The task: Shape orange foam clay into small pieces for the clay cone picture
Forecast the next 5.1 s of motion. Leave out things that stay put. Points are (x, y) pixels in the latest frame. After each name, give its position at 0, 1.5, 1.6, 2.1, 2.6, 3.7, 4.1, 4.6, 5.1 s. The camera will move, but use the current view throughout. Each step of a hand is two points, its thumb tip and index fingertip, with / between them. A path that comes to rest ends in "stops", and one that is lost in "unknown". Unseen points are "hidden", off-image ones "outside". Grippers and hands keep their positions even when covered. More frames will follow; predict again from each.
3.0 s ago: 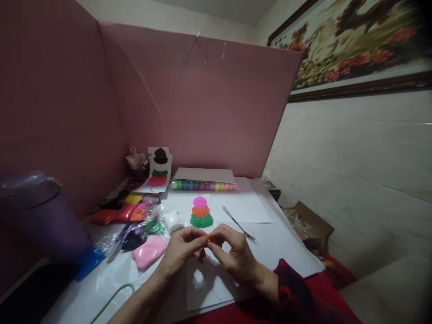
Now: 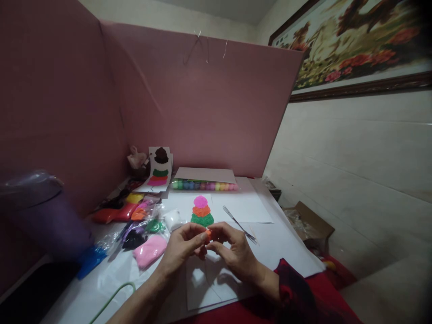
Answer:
right hand: (210, 244)/(207, 235) (213, 229)/(212, 232) (212, 232)/(210, 234) (209, 243)/(211, 236) (210, 241)/(210, 243) (210, 242)/(208, 233) (210, 244)/(206, 238) (210, 241)/(210, 244) (211, 232)/(211, 229)

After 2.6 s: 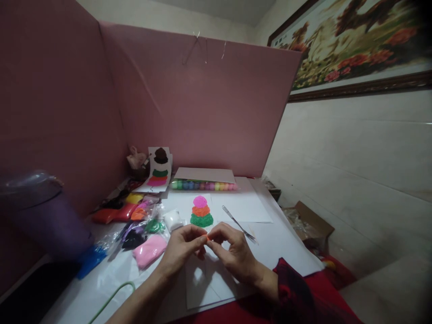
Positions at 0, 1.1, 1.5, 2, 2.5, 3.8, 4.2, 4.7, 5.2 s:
small piece of orange foam clay: (207, 239) (209, 238) (207, 241) (206, 236) (206, 231) (209, 239) (206, 231) (206, 235) (208, 235)
left hand: (210, 236)/(207, 237) (209, 234)/(210, 239) (208, 234)/(206, 234) (210, 236)/(206, 236) (206, 231)/(205, 229) (212, 236)/(209, 238) (204, 229)/(201, 227) (212, 239)/(209, 240) (208, 233)/(206, 236)
right hand: (209, 241)/(209, 243) (209, 241)/(207, 233) (209, 243)/(204, 238) (209, 241)/(209, 244) (210, 232)/(210, 228) (210, 241)/(206, 237) (212, 229)/(212, 232) (209, 236)/(207, 233) (209, 241)/(206, 234)

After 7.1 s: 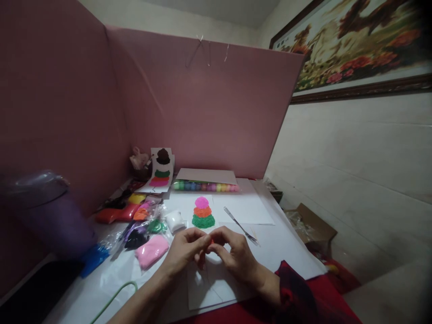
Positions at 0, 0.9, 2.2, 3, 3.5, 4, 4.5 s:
small piece of orange foam clay: (211, 242) (212, 239) (208, 236) (210, 237) (208, 228) (212, 235) (212, 237)
left hand: (211, 234)/(209, 243) (214, 238)/(216, 234) (213, 237)/(210, 239) (212, 235)/(211, 238) (200, 224)/(200, 223) (214, 237)/(217, 236) (211, 235)/(212, 237)
right hand: (211, 244)/(209, 240) (213, 234)/(209, 234) (209, 242)/(207, 231) (212, 241)/(211, 239) (216, 229)/(218, 229) (213, 237)/(208, 235) (210, 241)/(210, 239)

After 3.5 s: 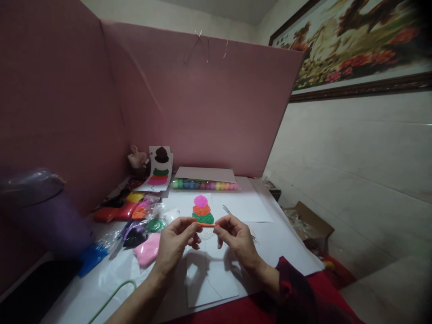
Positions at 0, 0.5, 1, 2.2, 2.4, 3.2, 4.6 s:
small piece of orange foam clay: (207, 226) (211, 234) (211, 235) (210, 235) stops
left hand: (199, 222)/(198, 221) (212, 236)/(216, 234) (210, 234)/(210, 235) stops
right hand: (215, 227)/(217, 227) (212, 235)/(207, 233) (209, 239)/(209, 237) (210, 239)/(207, 234) (209, 236)/(210, 238) (209, 235)/(208, 230) (208, 239)/(207, 229)

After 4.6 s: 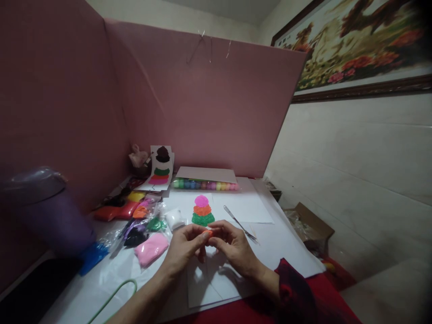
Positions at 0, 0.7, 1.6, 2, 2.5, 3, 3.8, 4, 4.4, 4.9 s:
right hand: (209, 239)/(209, 229) (212, 239)/(210, 239) (209, 241)/(210, 238) (211, 237)/(213, 238) (210, 240)/(209, 234) (213, 233)/(216, 235) (212, 239)/(210, 234) (213, 241)/(210, 233) (212, 241)/(211, 237) (213, 241)/(212, 242)

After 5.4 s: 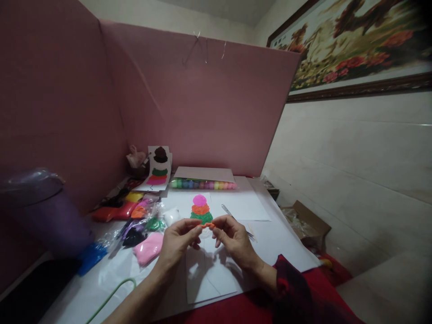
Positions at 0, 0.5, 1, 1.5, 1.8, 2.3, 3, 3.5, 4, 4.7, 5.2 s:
small piece of orange foam clay: (208, 226) (209, 233) (210, 234) (208, 235) (209, 229) (209, 233) (207, 230) (209, 234) (208, 236) (207, 233) (210, 235)
left hand: (204, 227)/(202, 223) (208, 228)/(211, 232) (209, 230)/(209, 231) (209, 232)/(207, 232) (207, 229)/(208, 229) (209, 231)/(211, 231) (205, 227)/(203, 227) (209, 232)/(207, 235) (208, 231)/(207, 233) (207, 231)/(209, 228) (208, 229)/(206, 236)
right hand: (213, 229)/(212, 226) (210, 235)/(209, 235) (210, 236)/(209, 232) (210, 237)/(211, 238) (213, 225)/(215, 229) (209, 238)/(206, 232) (212, 228)/(213, 232) (208, 242)/(204, 231) (209, 239)/(206, 236) (208, 239)/(204, 230) (209, 239)/(208, 231)

